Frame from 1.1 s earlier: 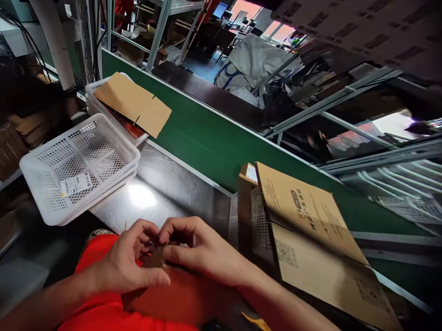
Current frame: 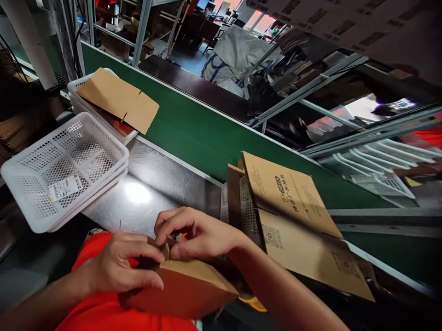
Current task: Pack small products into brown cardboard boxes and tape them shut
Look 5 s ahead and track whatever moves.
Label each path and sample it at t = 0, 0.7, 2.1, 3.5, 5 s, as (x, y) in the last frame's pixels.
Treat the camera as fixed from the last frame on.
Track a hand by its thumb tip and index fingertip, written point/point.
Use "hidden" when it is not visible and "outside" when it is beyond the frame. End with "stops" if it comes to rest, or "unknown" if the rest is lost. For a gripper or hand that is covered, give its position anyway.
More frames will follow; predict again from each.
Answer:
small brown cardboard box: (181, 287) (186, 280) (174, 284) (170, 263) (181, 280)
left hand: (166, 289)/(162, 268) (169, 284)/(152, 245) (175, 279)/(174, 236) (130, 226)/(125, 205) (159, 258)/(164, 227)
right hand: (172, 261)/(157, 248) (174, 241)/(160, 245) (179, 263)/(166, 241) (250, 289)/(218, 239) (218, 283)/(204, 248)

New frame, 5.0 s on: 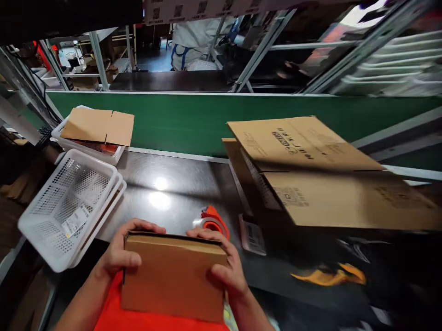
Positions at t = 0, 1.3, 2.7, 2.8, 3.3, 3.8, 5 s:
small brown cardboard box: (175, 276) (167, 263) (145, 276) (145, 277) (147, 273) (157, 260) (175, 248)
left hand: (140, 260)/(150, 230) (163, 266)/(163, 221) (162, 276)/(171, 220) (161, 278)/(170, 221) (162, 289)/(173, 224) (127, 242)/(135, 221) (150, 268)/(168, 263)
right hand: (215, 268)/(199, 238) (202, 233)/(199, 216) (149, 245)/(141, 249) (148, 245)/(142, 250) (154, 267)/(131, 258) (207, 230)/(220, 195) (197, 243)/(194, 228)

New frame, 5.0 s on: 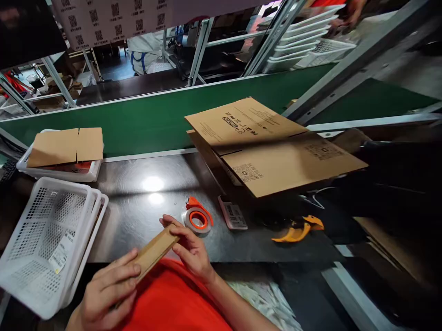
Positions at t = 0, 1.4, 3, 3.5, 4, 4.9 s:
small brown cardboard box: (151, 257) (167, 265) (151, 227) (146, 251) (137, 260) (132, 276)
left hand: (129, 287)/(137, 279) (145, 278)/(144, 259) (137, 206)/(135, 197) (128, 230)/(141, 226) (135, 276)/(141, 237) (140, 259)/(148, 234)
right hand: (173, 244)/(168, 230) (179, 271)/(172, 238) (154, 223)/(155, 219) (144, 239)/(138, 242) (140, 250)/(135, 255) (150, 268)/(139, 241)

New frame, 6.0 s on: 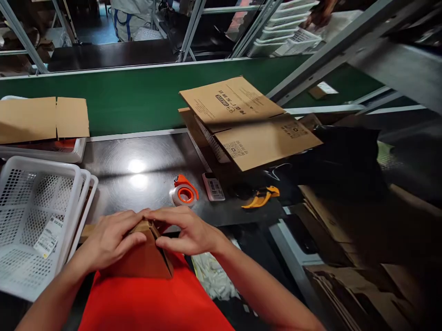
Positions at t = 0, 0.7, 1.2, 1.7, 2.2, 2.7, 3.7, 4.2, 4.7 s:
small brown cardboard box: (138, 252) (145, 261) (144, 255) (144, 252) (139, 257) (139, 253) (142, 211) (137, 211) (135, 213)
orange tape dispenser with clear tape: (183, 192) (183, 192) (183, 192) (183, 192) (183, 192) (183, 192) (185, 196) (165, 218) (160, 227)
left hand: (145, 233)/(151, 212) (161, 243)/(167, 228) (151, 239)/(160, 225) (152, 235)/(160, 223) (150, 239)/(161, 229) (149, 229)/(155, 214) (142, 189)/(139, 186) (139, 209)/(142, 210) (143, 214)/(147, 226)
right hand: (157, 242)/(144, 219) (174, 258)/(174, 242) (167, 250)/(157, 221) (163, 243)/(156, 228) (162, 249)/(156, 233) (156, 228)/(148, 229) (192, 197)/(192, 193) (170, 223)/(171, 202) (165, 236)/(155, 220)

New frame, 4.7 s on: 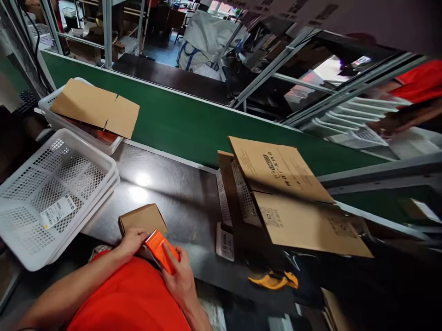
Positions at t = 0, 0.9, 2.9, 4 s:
small brown cardboard box: (143, 225) (143, 228) (133, 196) (133, 203)
orange tape dispenser with clear tape: (162, 252) (153, 246) (136, 201) (145, 214)
left hand: (150, 230)/(149, 244) (137, 208)/(136, 204) (118, 206)/(119, 198) (132, 224)/(121, 200)
right hand: (164, 263)/(160, 242) (152, 259)/(153, 240) (133, 215)/(134, 197) (142, 223)/(140, 208)

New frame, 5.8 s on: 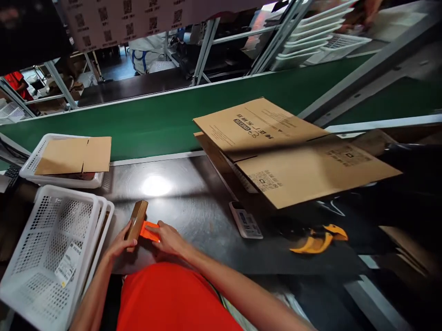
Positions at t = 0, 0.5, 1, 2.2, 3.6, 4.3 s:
small brown cardboard box: (137, 223) (142, 208) (142, 235) outside outside (179, 295)
orange tape dispenser with clear tape: (151, 233) (189, 241) (188, 248) (253, 330) (253, 330) hidden
left hand: (136, 240)/(132, 220) (135, 214)/(145, 215) (136, 225)/(147, 237) outside/(204, 315) (161, 284)/(169, 265) (137, 326)/(128, 243)
right hand: (153, 243)/(145, 229) (187, 231)/(183, 222) (188, 237)/(183, 230) outside/(184, 278) (192, 298)/(157, 249) unknown

